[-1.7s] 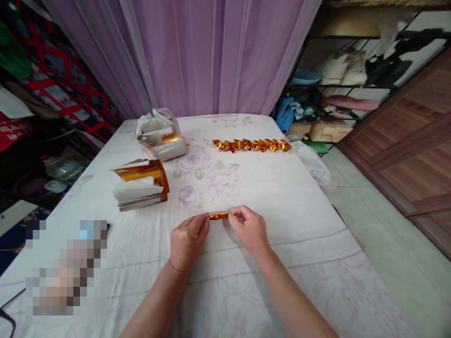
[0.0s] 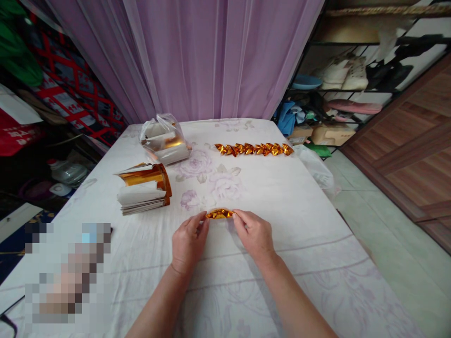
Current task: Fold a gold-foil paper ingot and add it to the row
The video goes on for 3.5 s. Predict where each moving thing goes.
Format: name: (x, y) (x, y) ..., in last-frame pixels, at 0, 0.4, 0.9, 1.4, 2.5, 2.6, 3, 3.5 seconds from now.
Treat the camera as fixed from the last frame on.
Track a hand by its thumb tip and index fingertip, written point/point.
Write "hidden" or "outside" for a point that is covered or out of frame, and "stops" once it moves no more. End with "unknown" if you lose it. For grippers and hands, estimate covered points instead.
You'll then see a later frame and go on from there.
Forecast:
gold-foil paper ingot: (220, 214) (217, 212) (219, 213) (215, 214) (212, 211) (216, 208) (210, 158) (213, 149)
left hand: (205, 219)/(206, 214) (203, 219)/(207, 216) (207, 220)/(209, 217) (205, 219)/(206, 212) (202, 217)/(200, 206) (201, 216)/(199, 205) (191, 211)/(189, 206) (184, 209)/(184, 205)
right hand: (236, 214)/(229, 213) (233, 217)/(226, 212) (233, 215)/(226, 212) (232, 217)/(225, 217) (224, 222)/(225, 226) (226, 217)/(227, 221) (216, 165)/(216, 167) (215, 156)/(213, 157)

